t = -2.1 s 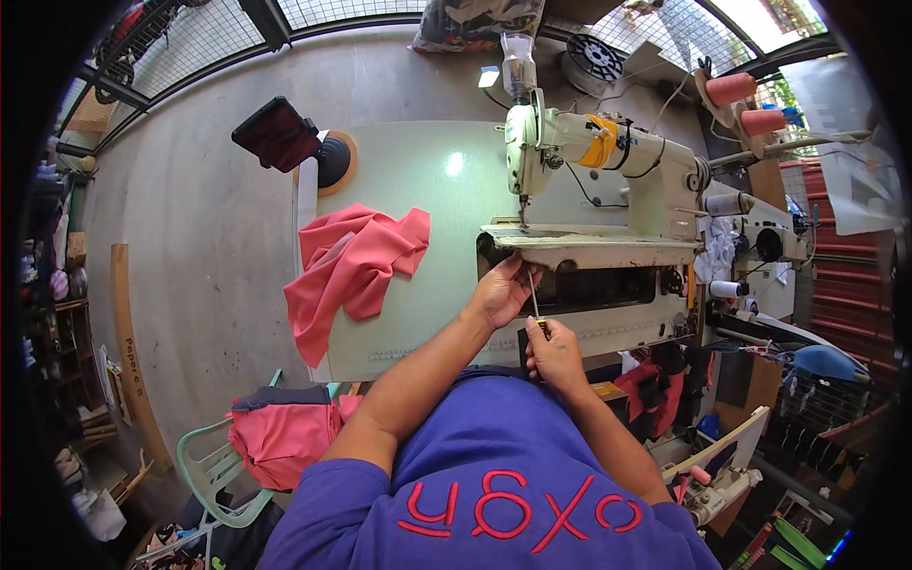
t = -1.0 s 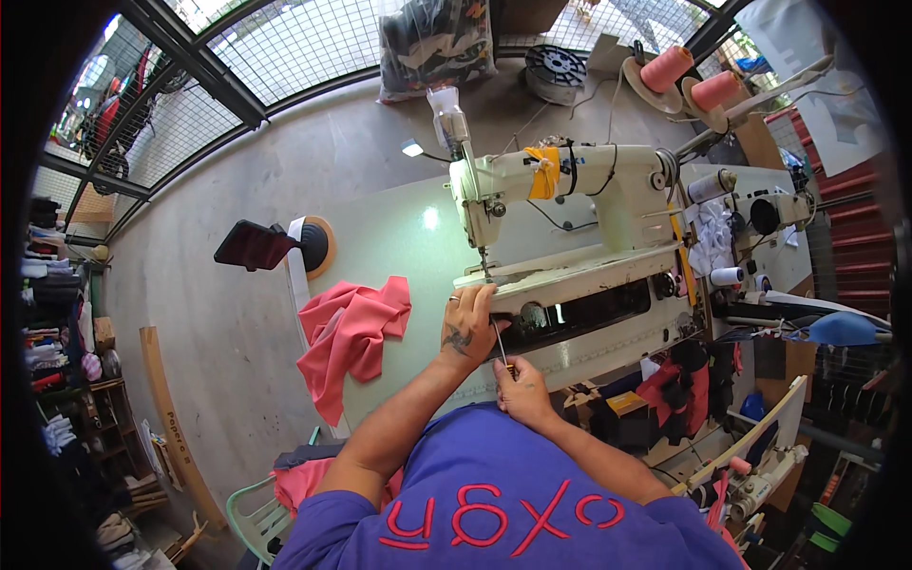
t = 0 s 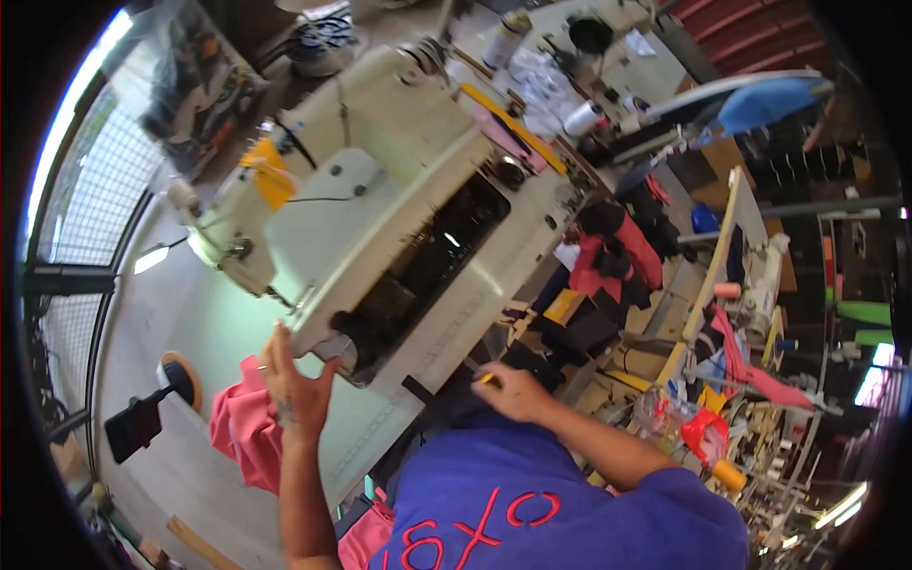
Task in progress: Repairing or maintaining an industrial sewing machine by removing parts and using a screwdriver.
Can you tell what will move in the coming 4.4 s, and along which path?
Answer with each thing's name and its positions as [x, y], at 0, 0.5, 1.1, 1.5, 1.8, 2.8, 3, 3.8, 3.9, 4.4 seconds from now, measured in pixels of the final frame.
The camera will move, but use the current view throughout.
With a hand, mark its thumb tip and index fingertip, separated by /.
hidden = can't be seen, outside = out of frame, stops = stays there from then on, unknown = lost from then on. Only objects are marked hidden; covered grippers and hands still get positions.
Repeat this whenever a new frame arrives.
yellow-handled screwdriver: [484, 379] [550, 348] hidden hidden hidden hidden hidden hidden hidden hidden
cream industrial sewing machine head: [335, 192] [382, 267] [393, 258] [379, 219] [358, 215] [372, 196] [374, 223] [339, 196] [344, 193] [366, 232]
left hand: [333, 363]/[278, 322] [279, 346]/[240, 319] [324, 500]/[297, 475] [218, 386]/[220, 365] [187, 266]/[205, 268] [204, 270]/[208, 242] [224, 297]/[225, 267] [223, 241]/[204, 221] [213, 232]/[208, 211] [254, 284]/[226, 268]
right hand: [480, 387]/[484, 376] [557, 356]/[554, 345] [479, 355]/[475, 339] [322, 302]/[321, 254] [314, 305]/[313, 260] [346, 158]/[334, 180] [357, 166]/[337, 187] [337, 135]/[336, 156] [329, 127]/[334, 149] [374, 166]/[358, 185]

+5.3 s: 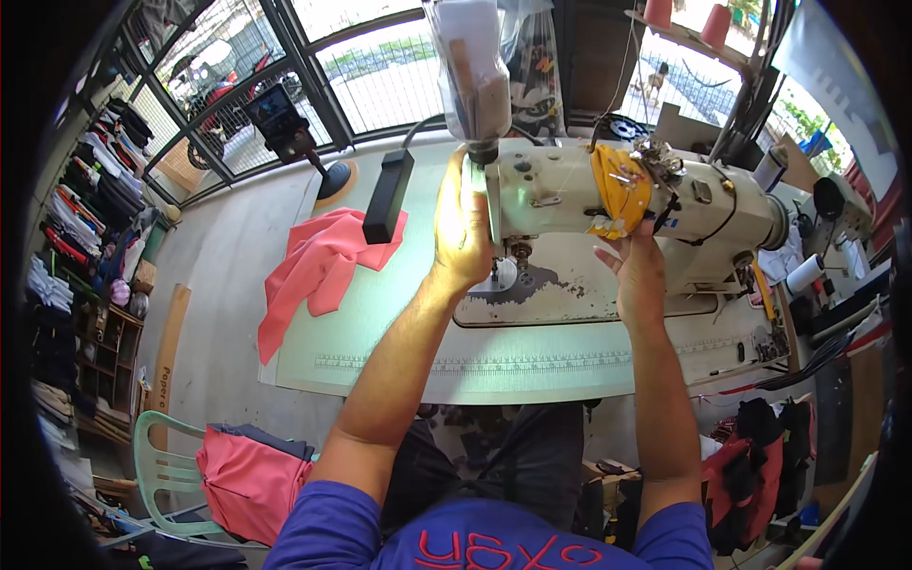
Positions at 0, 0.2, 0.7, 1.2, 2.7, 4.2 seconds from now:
left hand: [476, 193]/[473, 147] [477, 184]/[469, 156] [366, 409]/[367, 398] [372, 401]/[387, 395] [434, 201]/[445, 202] [359, 392]/[342, 381]
right hand: [646, 223]/[618, 213] [642, 225]/[615, 217] [587, 438]/[591, 442] [563, 272]/[560, 259] [525, 266]/[529, 265] unknown

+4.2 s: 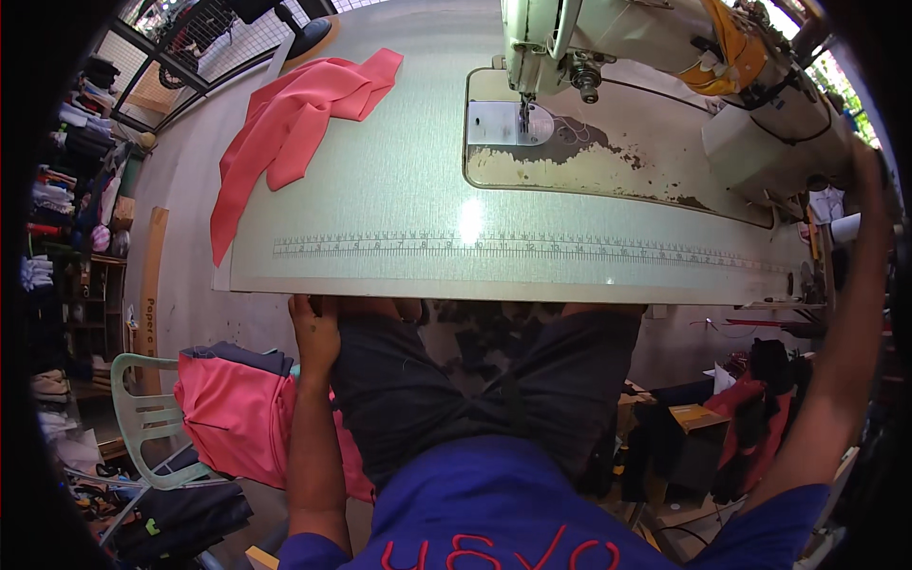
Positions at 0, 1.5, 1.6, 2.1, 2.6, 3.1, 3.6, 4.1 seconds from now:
left hand: [312, 304]/[291, 293] [307, 311]/[294, 302] [310, 307]/[297, 298] [304, 310]/[292, 297] [300, 312]/[286, 302] outside/[735, 546] outside [368, 350]/[332, 325]

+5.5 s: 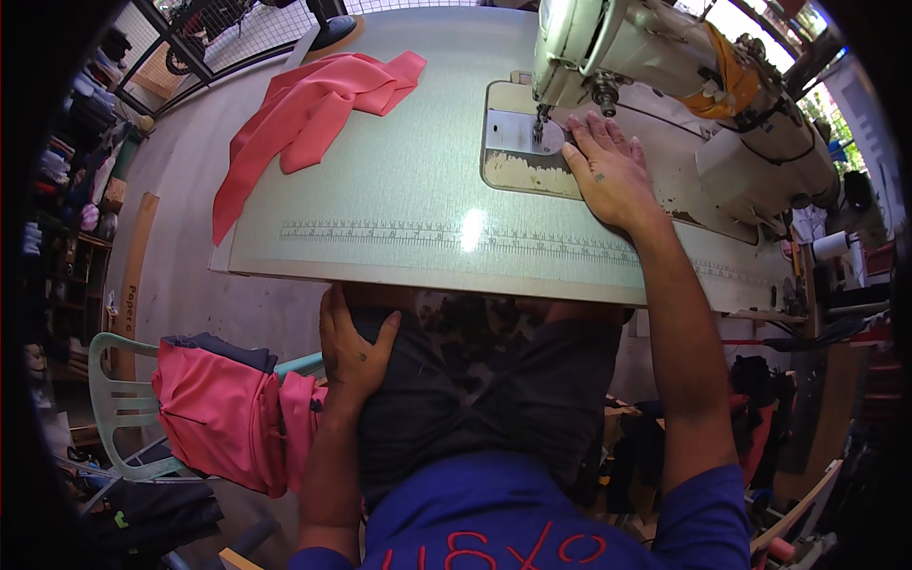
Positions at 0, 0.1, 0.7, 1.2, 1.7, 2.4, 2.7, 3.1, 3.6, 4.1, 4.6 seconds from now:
left hand: [393, 317]/[335, 282] [398, 317]/[338, 281] [381, 325]/[322, 290] [372, 320]/[317, 288] [380, 319]/[325, 286] [377, 318]/[318, 292] [382, 321]/[321, 296] unknown
right hand: [571, 149]/[579, 118] [572, 151]/[580, 119] [582, 153]/[589, 121] [575, 151]/[586, 119] [568, 147]/[580, 114] [563, 137]/[577, 102] [563, 139]/[576, 104] [562, 136]/[576, 101] [563, 139]/[578, 105] [574, 147]/[586, 123] [702, 122]/[656, 105]

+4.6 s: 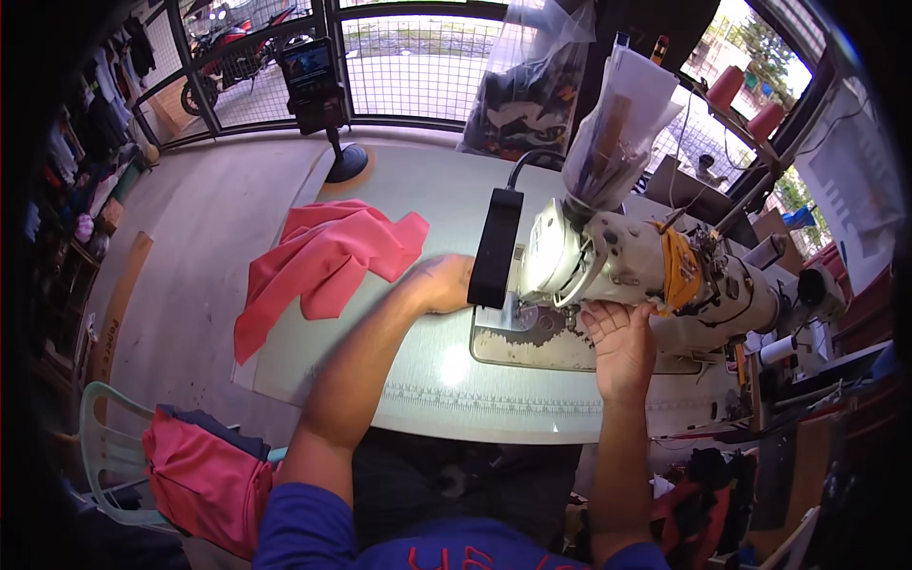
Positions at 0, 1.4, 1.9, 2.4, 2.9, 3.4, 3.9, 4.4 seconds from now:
square metal slide plate: [493, 313] [493, 317] [484, 313] [476, 308] [477, 311] [485, 313] [480, 315] [471, 311]
left hand: [486, 299]/[478, 286] [480, 308]/[477, 292] [478, 306]/[474, 288] [473, 311]/[469, 290] [478, 318]/[471, 293] [485, 321]/[476, 290] [468, 327]/[467, 295] [449, 327]/[456, 288]
right hand: [648, 310]/[616, 285] [656, 315]/[631, 289] [644, 318]/[622, 294] [618, 345]/[613, 342] [598, 360]/[600, 361] [597, 367]/[599, 368] [596, 359]/[599, 357] [595, 350]/[597, 349]

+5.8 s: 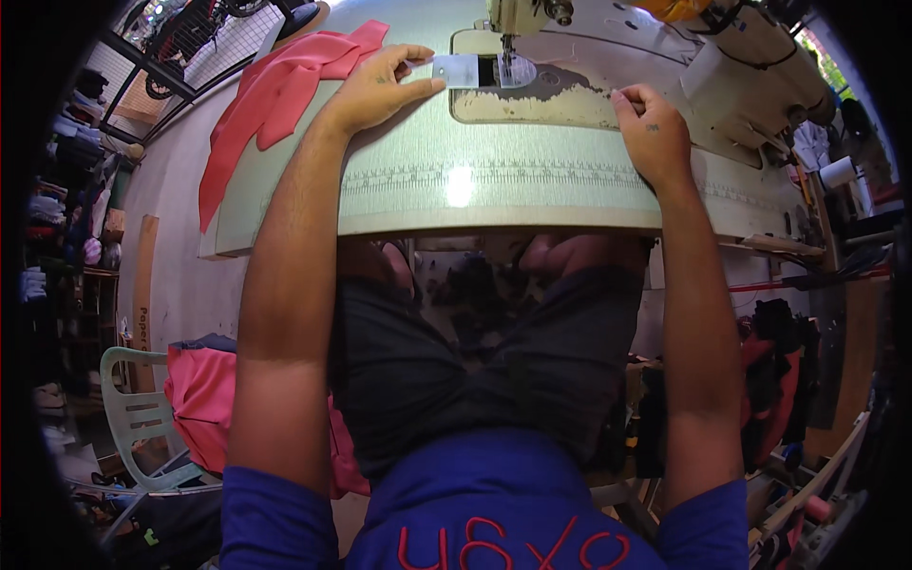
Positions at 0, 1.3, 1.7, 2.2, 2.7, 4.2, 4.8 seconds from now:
yellow-handled screwdriver: hidden hidden [671, 378] outside hidden [493, 28] [492, 40]
left hand: [441, 85]/[431, 56] [443, 85]/[433, 62] [447, 60]/[449, 58] outside [494, 48]/[503, 40] [510, 57]/[517, 56] [507, 56]/[530, 51]
right hand: [618, 95]/[625, 99] [629, 439]/[644, 431] [689, 446]/[701, 416] unknown

